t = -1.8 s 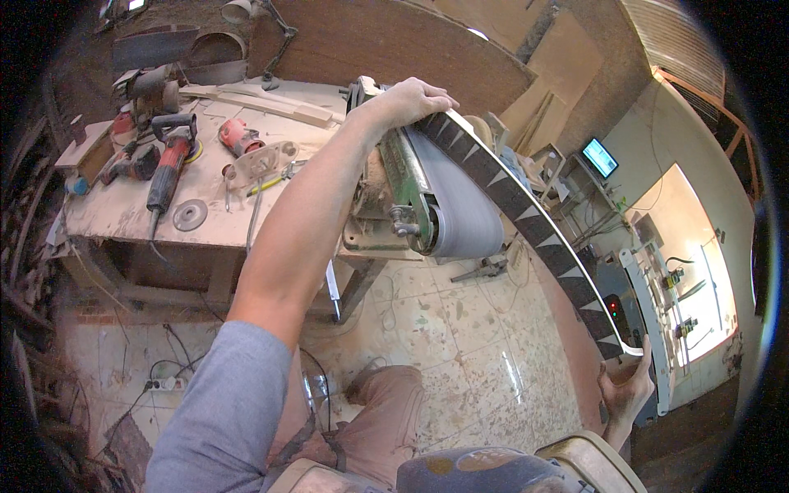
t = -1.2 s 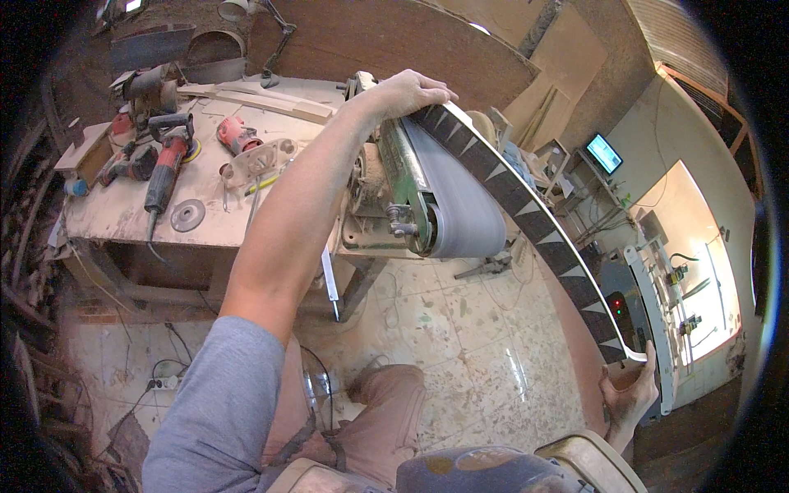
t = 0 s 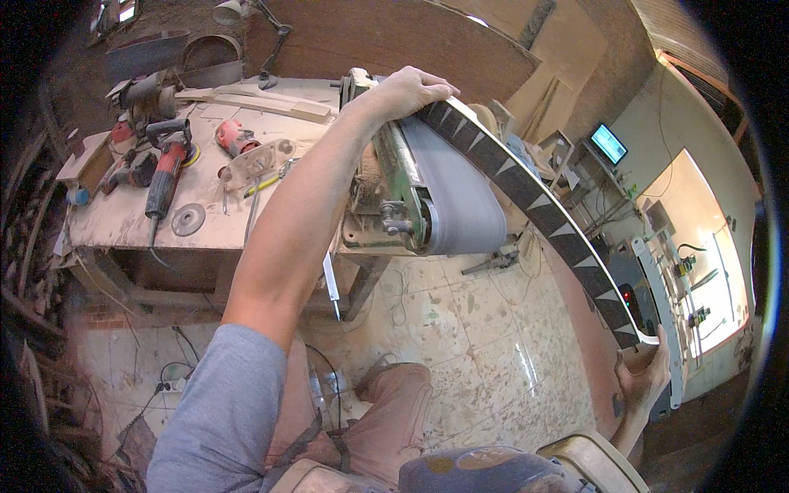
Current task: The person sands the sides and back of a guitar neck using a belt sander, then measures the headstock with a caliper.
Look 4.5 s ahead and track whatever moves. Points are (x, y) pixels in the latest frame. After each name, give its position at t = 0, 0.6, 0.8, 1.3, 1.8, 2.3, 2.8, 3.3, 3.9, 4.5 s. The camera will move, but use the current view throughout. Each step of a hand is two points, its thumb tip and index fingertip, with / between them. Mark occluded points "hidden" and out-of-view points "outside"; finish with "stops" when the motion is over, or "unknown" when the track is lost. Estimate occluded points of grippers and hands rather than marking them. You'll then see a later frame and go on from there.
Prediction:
right hand: (628, 354)/(664, 324) (625, 357)/(663, 328) (625, 360)/(663, 332) (621, 360)/(666, 331) (623, 365)/(663, 335) (622, 362)/(662, 331) (623, 355)/(662, 326) (624, 344)/(661, 312) (628, 335)/(660, 305) (628, 335)/(659, 303)

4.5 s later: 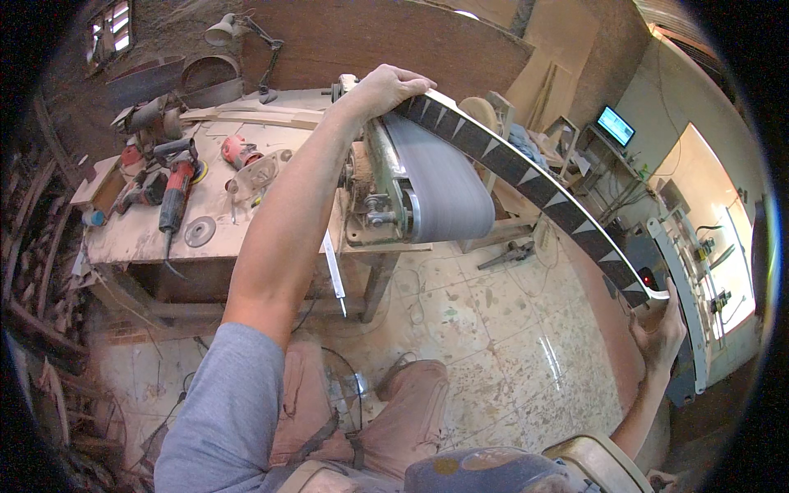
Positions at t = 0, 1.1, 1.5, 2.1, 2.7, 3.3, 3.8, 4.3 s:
wooden guitar neck: (538, 186) (536, 192) (535, 193) (544, 199) (571, 292) (523, 413) (526, 408) (542, 354)
left hand: (428, 85)/(428, 87) (425, 83)/(425, 85) (425, 85)/(427, 85) (436, 91)/(437, 92) (598, 344)/(621, 253) (533, 443)/(568, 412) (532, 442)/(562, 409) (559, 433)/(604, 354)
right hand: (642, 314)/(671, 276) (637, 325)/(674, 287) (636, 324)/(673, 287) (640, 332)/(675, 297) (555, 390)/(561, 368) (527, 365)/(521, 353) (520, 359)/(512, 352) (545, 355)/(557, 340)

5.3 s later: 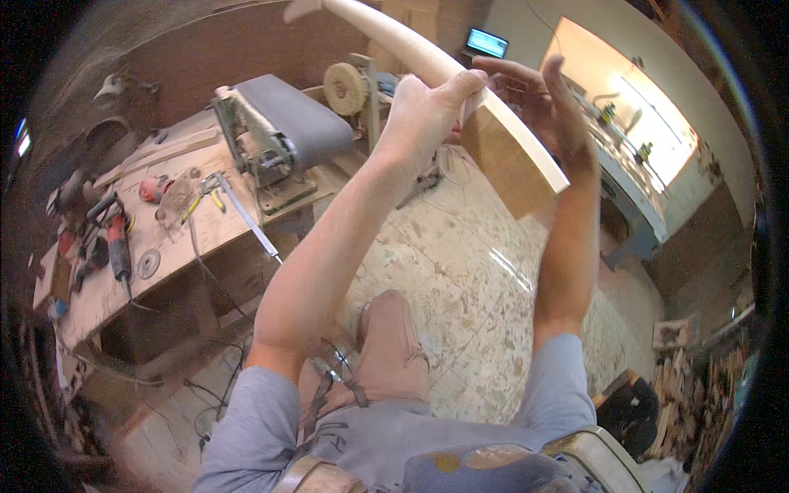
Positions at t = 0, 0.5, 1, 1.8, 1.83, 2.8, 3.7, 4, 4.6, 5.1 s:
wooden guitar neck: (432, 62) (232, 46) (225, 83) (212, 95) stops
left hand: (473, 78)/(458, 99) (274, 54)/(262, 78) (179, 202)/(183, 202) (220, 297)/(223, 294) (222, 301)/(224, 299) (254, 343)/(256, 342) stops
right hand: (507, 73)/(469, 68) (286, 75)/(307, 71) (275, 98)/(292, 89) (263, 105)/(275, 94) stops

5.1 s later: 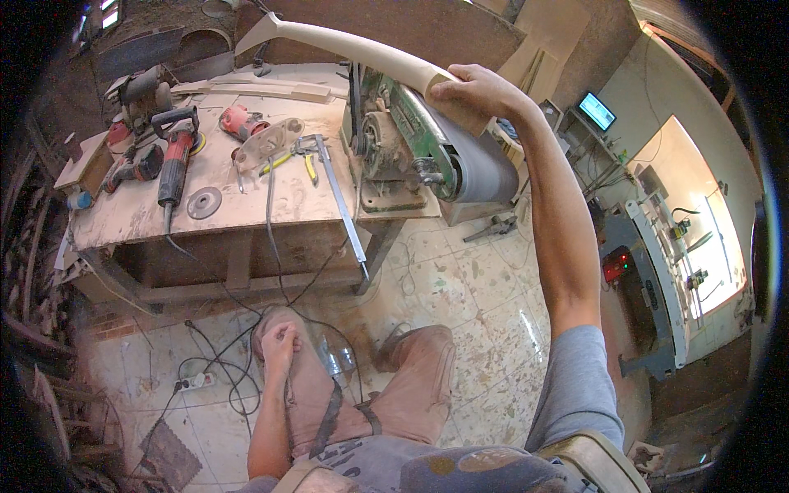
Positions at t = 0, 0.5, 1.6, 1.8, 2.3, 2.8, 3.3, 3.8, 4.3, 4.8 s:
right hand: (434, 94)/(443, 87) (433, 95)/(441, 88) (435, 95)/(440, 88) (435, 95)/(440, 88) (438, 101)/(442, 92) (435, 97)/(439, 90) (422, 93)/(423, 85) (425, 95)/(430, 89) (427, 94)/(432, 89) (432, 99)/(439, 92)

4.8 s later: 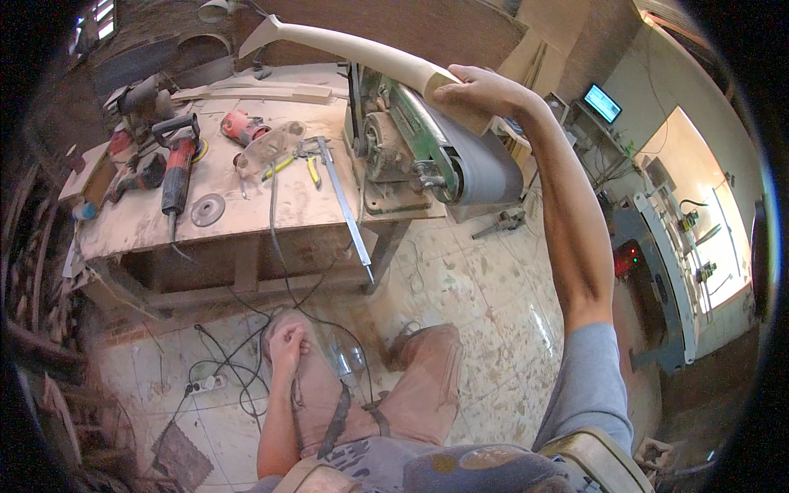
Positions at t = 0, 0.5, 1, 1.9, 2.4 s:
wooden guitar neck: (374, 54) (373, 54) (368, 54) (364, 55) (304, 34)
left hand: (300, 327)/(302, 326) (300, 328)/(303, 326) (299, 327)/(303, 326) (300, 328)/(302, 325) (234, 193)/(260, 176)
right hand: (433, 98)/(440, 89) (440, 99)/(446, 92) (436, 98)/(438, 89) (441, 106)/(442, 93) (437, 74)/(421, 101)

